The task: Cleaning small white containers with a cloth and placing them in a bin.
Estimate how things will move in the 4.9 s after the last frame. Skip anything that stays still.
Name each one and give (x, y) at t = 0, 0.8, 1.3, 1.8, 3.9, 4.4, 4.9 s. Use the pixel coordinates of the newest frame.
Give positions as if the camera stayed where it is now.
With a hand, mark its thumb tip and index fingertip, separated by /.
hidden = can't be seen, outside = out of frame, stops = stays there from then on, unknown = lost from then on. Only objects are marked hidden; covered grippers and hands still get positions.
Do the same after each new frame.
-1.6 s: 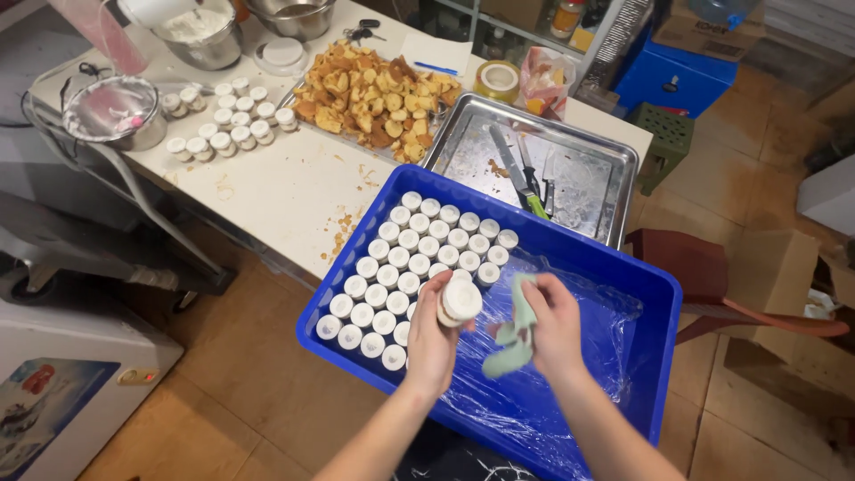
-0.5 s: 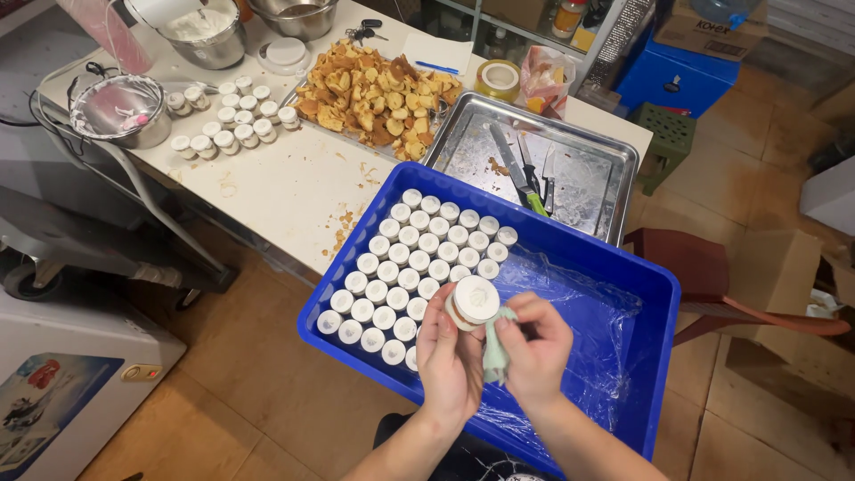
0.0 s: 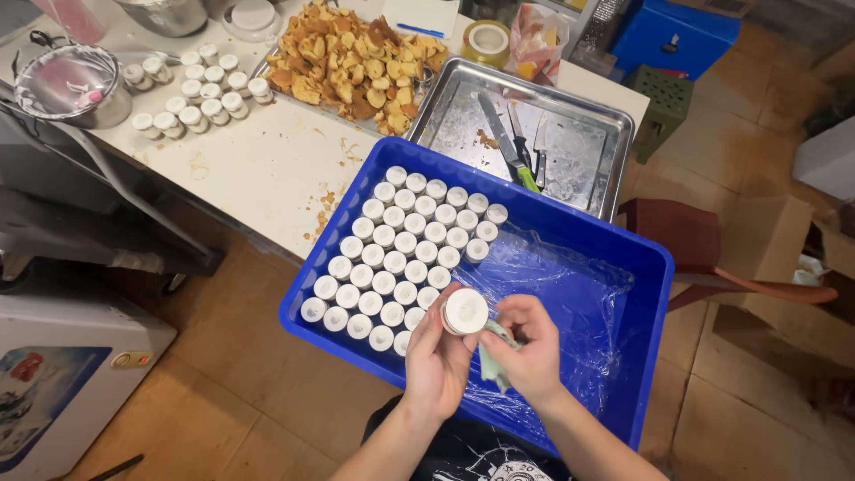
green and purple cloth: (496, 355) (504, 345) (494, 373) (498, 337) hidden hidden (528, 345)
small white-lidded jar: (465, 313) (472, 328) (466, 329) (497, 294) (473, 270) stops
small white-lidded jar: (144, 124) (144, 124) (144, 124) (144, 124) (144, 124) (154, 118) (179, 215)
left hand: (432, 308)/(456, 288) (441, 315)/(472, 298) (431, 316)/(461, 305) (445, 338)/(448, 330) (197, 165)/(175, 161) (206, 155)/(178, 147) (266, 263)/(257, 247)
right hand: (485, 337)/(499, 309) (500, 320)/(514, 320) (466, 357)/(469, 309) (483, 304)/(495, 283) unknown

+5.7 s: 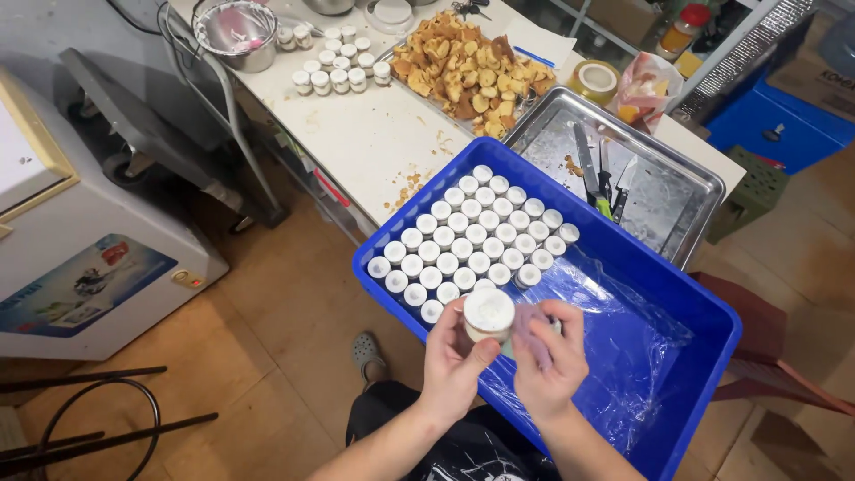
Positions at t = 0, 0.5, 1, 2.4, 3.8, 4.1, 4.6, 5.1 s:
green and purple cloth: (529, 334) (464, 292) (461, 270) (448, 277) (457, 281) (464, 276) (493, 277) (500, 271)
small white-lidded jar: (488, 315) (415, 230) (392, 206) (396, 233) (418, 254) (436, 261) (454, 233) (475, 238)
left hand: (494, 340)/(486, 302) (444, 278)/(440, 257) (430, 268)/(430, 246) (407, 241)/(425, 255) (429, 255)/(449, 280) (451, 263)/(464, 287) (445, 251)/(468, 255) (458, 290)/(473, 269)
right hand: (515, 328)/(527, 320) (456, 292)/(466, 277) (451, 265)/(459, 255) (444, 271)/(447, 254) (457, 292)/(448, 268) (466, 293)/(452, 267) (487, 291)/(485, 266) (498, 286)/(494, 261)

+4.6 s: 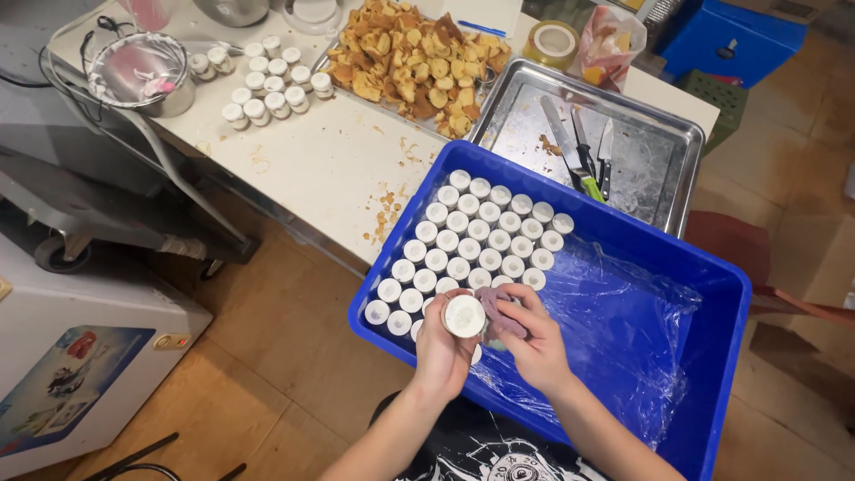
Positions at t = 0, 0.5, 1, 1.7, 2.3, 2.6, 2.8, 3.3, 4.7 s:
green and purple cloth: (501, 314) (507, 305) (501, 316) (538, 344) (552, 382) (562, 332) (569, 322) (537, 323) (547, 330)
small white-lidded jar: (464, 317) (489, 329) (462, 301) (472, 298) (523, 350) (553, 290) (559, 277) (526, 308) (518, 298)
left hand: (443, 295)/(468, 293) (471, 345)/(478, 308) (484, 326)/(467, 288) (491, 321)/(468, 285) (525, 388)/(511, 308) (462, 340)/(445, 294) (426, 328)/(419, 303) (421, 328)/(421, 312) (403, 320)/(407, 319)
right hand: (498, 330)/(491, 304) (508, 321)/(499, 296) (501, 330)/(492, 303) (540, 351)/(533, 346) (524, 381)/(514, 340) (542, 307)/(552, 284) (546, 289)/(563, 272) (517, 319)/(534, 296) (516, 323)/(531, 311)

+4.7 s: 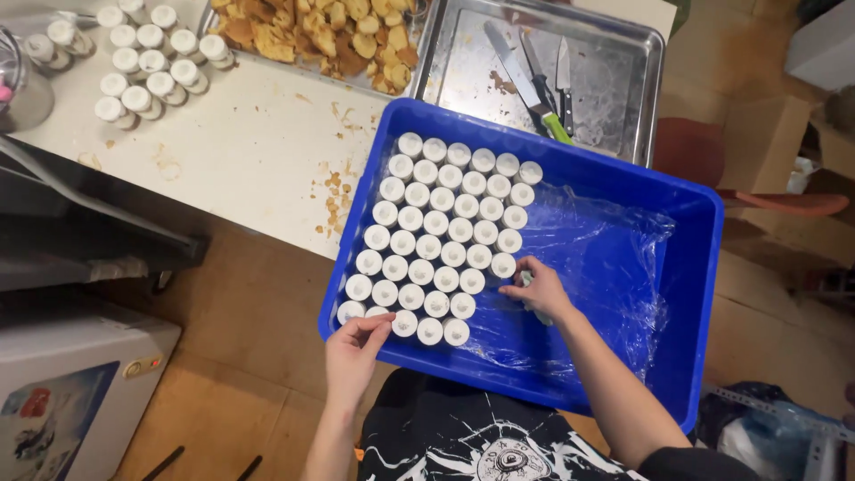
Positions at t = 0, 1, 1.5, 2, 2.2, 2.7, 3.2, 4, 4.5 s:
green and purple cloth: (533, 294) (440, 285) (304, 264) (272, 183) (272, 182) (230, 199) (234, 214) (249, 232) (263, 236)
cluster of white-lidded jars: (152, 63) (152, 63) (152, 63) (152, 63) (152, 63) (164, 51) (174, 54) (206, 79) (226, 93)
pair of white-lidded jars: (53, 43) (53, 43) (53, 43) (53, 43) (61, 29) (86, 19) (118, 34) (169, 74) (196, 89)
left hand: (383, 326)/(387, 322) (228, 285)/(234, 270) (98, 173)/(88, 154) (73, 103)/(71, 92) (63, 70)/(86, 61) (72, 11)/(146, 28) (99, 11)/(165, 21) (150, 24)/(214, 41) (88, 48)/(151, 65)
right hand: (501, 293)/(514, 276) (424, 260)/(430, 267) (291, 241)/(296, 239) (264, 157)/(269, 162) (267, 157)/(272, 164) (245, 168)/(248, 176) (252, 183)/(254, 190) (267, 200)/(268, 204) (284, 205)/(286, 209)

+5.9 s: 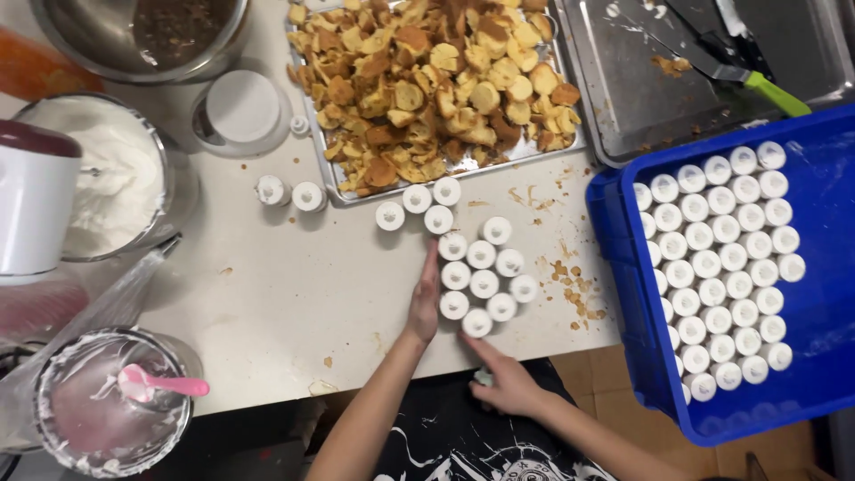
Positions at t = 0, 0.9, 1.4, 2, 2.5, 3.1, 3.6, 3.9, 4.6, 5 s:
green and purple cloth: (484, 383) (504, 373) (509, 368) (538, 373) (539, 414) (676, 456) (835, 420) outside outside outside
small white-lidded jar: (454, 305) (458, 315) (458, 315) (458, 315) (456, 321) outside outside outside outside outside
cluster of white-lidded jars: (474, 261) (489, 258) (492, 255) (510, 266) stops
pair of white-lidded jars: (290, 192) (366, 247) (438, 261) (464, 305) stops
left hand: (419, 282)/(427, 242) (309, 235)/(352, 209) (415, 219)/(443, 185) (413, 224)/(425, 203) (454, 318)/(418, 293) (500, 427)/(476, 407) outside/(726, 445) (843, 428)/(808, 399) outside/(819, 421) outside/(829, 424)
right hand: (478, 391)/(460, 333) (493, 368)/(494, 318) (497, 366)/(493, 319) (518, 359)/(519, 327) (536, 431)/(530, 401) (707, 479)/(677, 440) (830, 429)/(833, 410) outside/(846, 376) outside outside

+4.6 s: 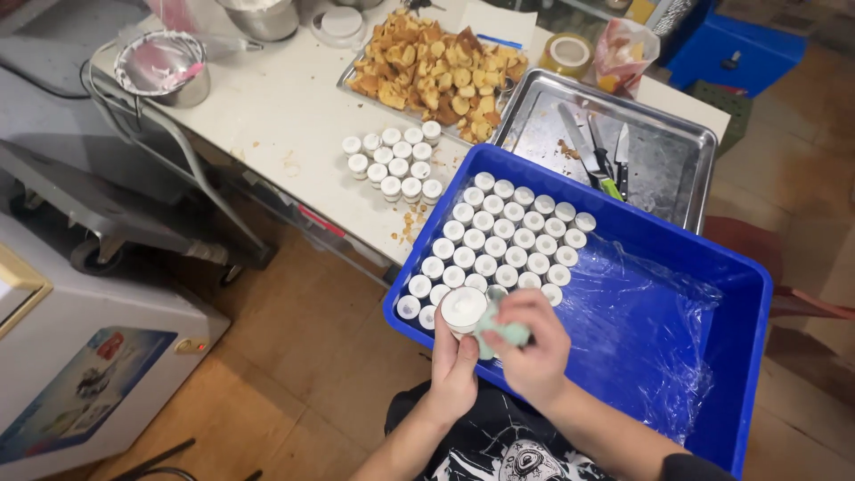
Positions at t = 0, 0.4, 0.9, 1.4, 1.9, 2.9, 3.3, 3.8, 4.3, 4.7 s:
green and purple cloth: (498, 331) (507, 325) (488, 339) (502, 338) (503, 348) (543, 349) (536, 352) (583, 373) (614, 298) (598, 262)
small white-lidded jar: (464, 310) (468, 329) (453, 331) (477, 337) (475, 336) (533, 380) (555, 398) (539, 323) (628, 251) (617, 219)
left hand: (465, 330)/(465, 290) (465, 342)/(467, 290) (414, 311)/(445, 294) (435, 303)/(470, 303) (446, 304)/(465, 311) (535, 344)/(545, 371) (560, 369)/(563, 392) (510, 309)/(520, 301) (459, 315)/(464, 306) (404, 313)/(407, 308)
right hand: (480, 328)/(498, 315) (499, 312)/(504, 302) (473, 344)/(487, 331) (498, 333)/(504, 323) (497, 343)/(502, 333) (528, 345)/(524, 341) (537, 373)/(529, 368) (552, 370)/(555, 333) (596, 274)/(614, 260) (592, 240)/(613, 228)

